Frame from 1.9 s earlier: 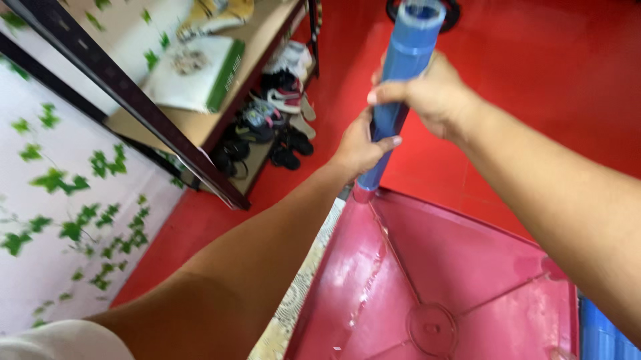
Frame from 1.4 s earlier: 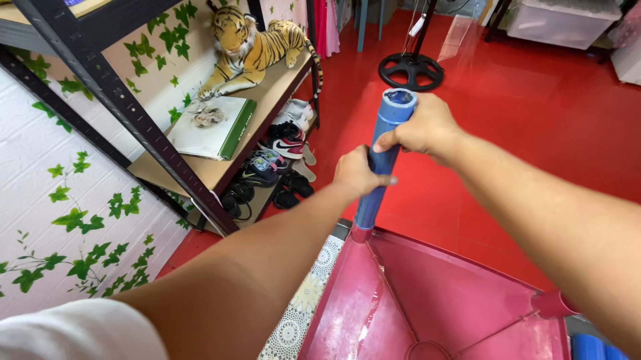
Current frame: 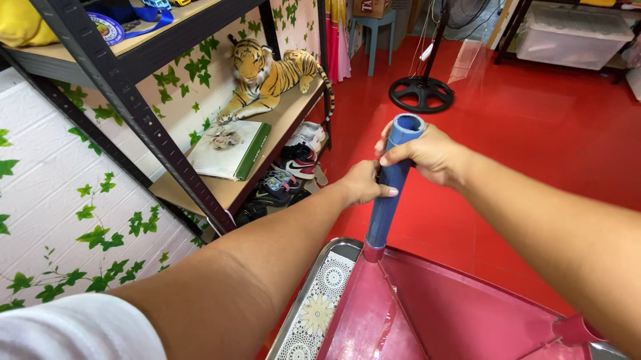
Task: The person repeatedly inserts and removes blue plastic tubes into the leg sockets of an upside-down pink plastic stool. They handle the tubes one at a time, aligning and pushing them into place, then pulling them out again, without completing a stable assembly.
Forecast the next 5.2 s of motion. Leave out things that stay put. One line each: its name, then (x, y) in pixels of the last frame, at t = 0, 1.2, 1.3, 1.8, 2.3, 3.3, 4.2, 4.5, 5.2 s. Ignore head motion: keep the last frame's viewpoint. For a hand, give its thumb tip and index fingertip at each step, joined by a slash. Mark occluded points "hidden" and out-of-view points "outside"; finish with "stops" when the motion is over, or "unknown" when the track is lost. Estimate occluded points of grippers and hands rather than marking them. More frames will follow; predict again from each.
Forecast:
blue plastic tube: (391, 182) (390, 187) (388, 187) (388, 181) (386, 180) (421, 125) outside outside outside
left hand: (400, 194)/(394, 171) (394, 207)/(378, 189) (395, 206)/(377, 186) (402, 199)/(380, 184) (399, 200)/(379, 177) (381, 174)/(359, 168) outside/(590, 168) outside outside
right hand: (386, 159)/(390, 135) (377, 174)/(407, 156) (381, 177)/(405, 158) (377, 166)/(397, 151) (384, 167)/(389, 145) (435, 112)/(458, 71) outside outside outside

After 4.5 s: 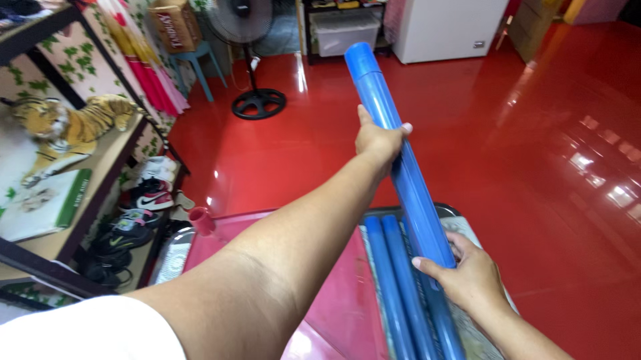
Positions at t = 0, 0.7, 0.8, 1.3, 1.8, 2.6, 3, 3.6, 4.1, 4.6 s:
blue plastic tube: (403, 168) (477, 301) (474, 301) (458, 299) (461, 302) (456, 279) stops
blue plastic tube: (441, 315) (441, 315) (441, 315) (441, 315) (441, 315) (451, 297) (464, 249) (390, 145) (363, 128) (355, 137)
left hand: (407, 129)/(353, 108) (448, 349)/(413, 318) outside/(413, 333) (439, 356)/(411, 335) outside/(397, 344) (410, 357)/(390, 347) (398, 295)/(380, 286) (370, 178)/(359, 149) (367, 155)/(353, 140) (361, 161)/(346, 145)
right hand: (416, 262)/(441, 238) outside outside outside outside outside/(501, 347) (491, 266)/(511, 254) (407, 116)/(419, 96) (357, 93)/(376, 65) (350, 104)/(365, 79)

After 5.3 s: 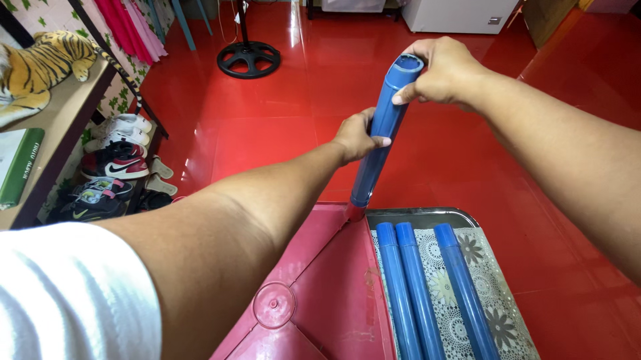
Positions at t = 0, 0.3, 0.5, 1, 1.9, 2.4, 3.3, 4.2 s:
blue plastic tube: (467, 295) (467, 295) (467, 295) (467, 295) (467, 295) (467, 295) (478, 314) (555, 330)
blue plastic tube: (383, 132) (383, 132) (381, 130) (380, 131) (386, 126) (378, 136) (380, 171) (380, 171)
left hand: (389, 144)/(384, 115) (395, 149)/(372, 123) (392, 145)/(381, 111) (390, 146)/(372, 123) (381, 159)/(370, 127) (374, 162)/(368, 143) (429, 282)/(405, 231) outside/(544, 297)
right hand: (396, 104)/(402, 71) (384, 93)/(415, 70) (388, 97)/(404, 72) (377, 98)/(405, 75) (375, 118)/(395, 106) (375, 129)/(391, 111) outside outside

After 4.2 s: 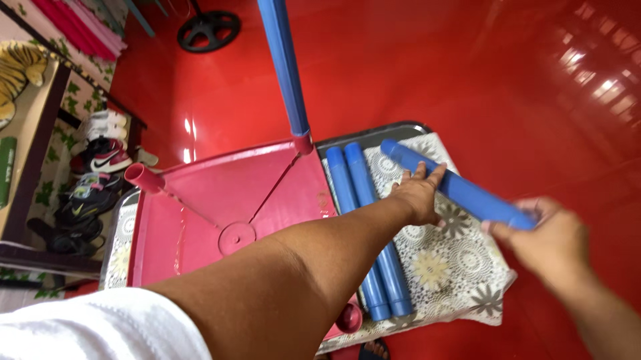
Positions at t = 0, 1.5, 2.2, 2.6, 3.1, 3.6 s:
blue plastic tube: (456, 188) outside outside outside outside outside
left hand: (444, 226)/(443, 161) (90, 106)/(71, 79) (106, 109)/(93, 92) (108, 118)/(91, 106) (105, 111)/(91, 98) (103, 102)/(90, 83)
right hand: (487, 227)/(515, 215) outside outside outside/(1, 25) (12, 69)/(1, 39) (28, 68)/(27, 43)

